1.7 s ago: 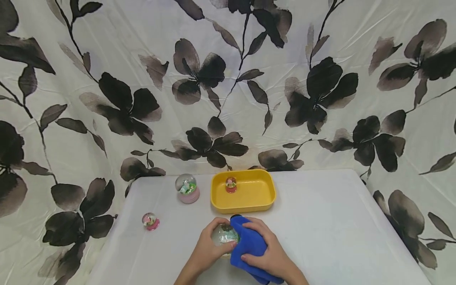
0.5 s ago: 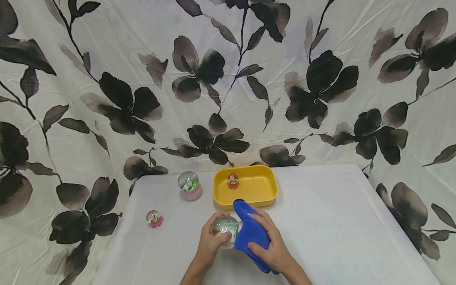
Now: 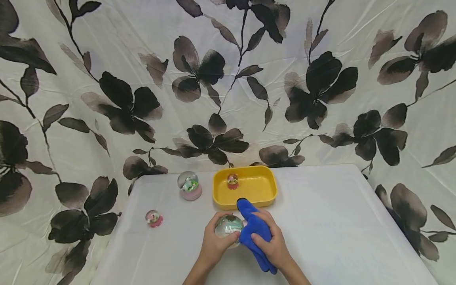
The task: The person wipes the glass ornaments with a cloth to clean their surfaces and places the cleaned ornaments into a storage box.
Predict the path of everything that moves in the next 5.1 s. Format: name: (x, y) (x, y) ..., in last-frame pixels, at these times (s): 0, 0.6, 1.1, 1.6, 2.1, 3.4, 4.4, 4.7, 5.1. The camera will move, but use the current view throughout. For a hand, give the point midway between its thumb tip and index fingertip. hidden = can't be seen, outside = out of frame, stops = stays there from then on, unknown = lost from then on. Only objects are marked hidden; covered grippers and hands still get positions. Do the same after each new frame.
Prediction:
large snow globe with pale pink base: (232, 230) (235, 241) (232, 233) (233, 229) (233, 228) (226, 226) (230, 230) (233, 228) (236, 229)
blue cleaning cloth: (256, 234) (259, 244) (261, 240) (257, 227) (256, 225) (249, 227) (253, 228) stops
left hand: (230, 220) (233, 233) (223, 219) (222, 217) (230, 220) (216, 214) (220, 217) (225, 222) (233, 226)
right hand: (244, 221) (243, 221) (250, 212) (249, 212) (247, 213) (240, 215) (244, 216) stops

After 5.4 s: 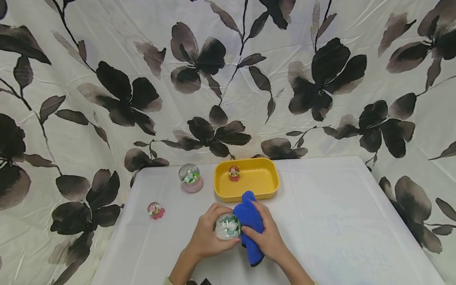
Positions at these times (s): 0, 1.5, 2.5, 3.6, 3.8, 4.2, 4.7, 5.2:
large snow globe with pale pink base: (231, 226) (233, 218) (223, 195) (227, 173) (228, 174) (228, 177) (227, 179) (227, 183)
blue cleaning cloth: (249, 225) (256, 218) (274, 226) (279, 227) (280, 228) (280, 229) stops
left hand: (231, 224) (219, 210) (216, 188) (224, 165) (224, 168) (224, 171) (224, 174) (214, 175)
right hand: (240, 211) (249, 204) (269, 209) unknown

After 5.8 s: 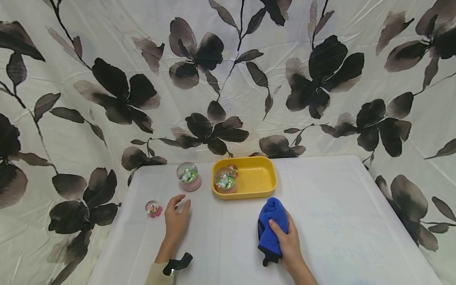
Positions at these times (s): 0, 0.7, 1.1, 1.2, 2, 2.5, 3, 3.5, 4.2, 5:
blue cleaning cloth: (271, 228) (268, 225) (267, 226) (268, 226) (268, 228) (268, 229) (267, 227) (264, 227) (265, 225) (252, 227)
small snow globe with bright pink base: (153, 209) (153, 209) (153, 209) (153, 209) (153, 203) (151, 207) (167, 207) (190, 210) (219, 215) (234, 219)
left hand: (182, 197) (146, 214) (142, 209) (143, 208) (148, 204) (148, 208) (164, 207) (186, 209) (213, 214) (230, 217)
right hand: (268, 211) (264, 208) (264, 208) (264, 209) (264, 210) (265, 210) (265, 208) (261, 206) (262, 207) (246, 209)

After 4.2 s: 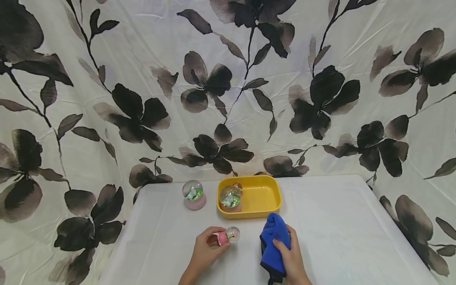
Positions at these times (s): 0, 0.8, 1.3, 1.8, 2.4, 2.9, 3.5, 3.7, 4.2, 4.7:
blue cleaning cloth: (274, 246) (262, 248) (256, 254) (262, 255) (250, 246) (252, 247) (255, 248) (254, 248) (252, 255) (258, 248)
small snow globe with bright pink base: (228, 236) (244, 240) (243, 243) (249, 241) (244, 238) (240, 235) (242, 239) (241, 239) (237, 243) (245, 237)
left hand: (221, 236) (238, 238) (241, 242) (243, 241) (234, 235) (233, 233) (236, 239) (237, 239) (233, 239) (237, 234)
right hand: (271, 228) (255, 230) (250, 232) (256, 233) (244, 232) (246, 227) (253, 228) (251, 229) (242, 235) (251, 228)

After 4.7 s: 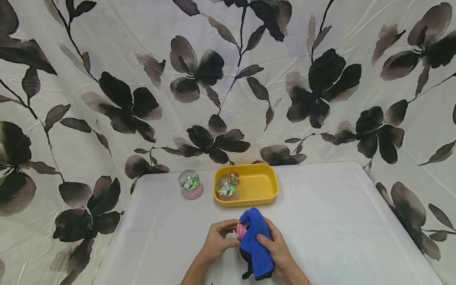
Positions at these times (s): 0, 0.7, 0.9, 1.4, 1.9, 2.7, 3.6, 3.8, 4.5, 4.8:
blue cleaning cloth: (256, 241) (251, 250) (247, 252) (251, 248) (247, 240) (247, 244) (241, 246) stops
small snow globe with bright pink base: (244, 232) (237, 240) (233, 245) (238, 239) (236, 228) (234, 233) (231, 230) (230, 230) (222, 235) (226, 237)
left hand: (235, 229) (233, 239) (229, 245) (229, 235) (229, 227) (226, 228) (229, 228) (226, 226) (221, 231) (228, 233)
right hand: (249, 222) (245, 229) (241, 234) (244, 230) (244, 221) (242, 224) (239, 228) (241, 227) (240, 227) (236, 229)

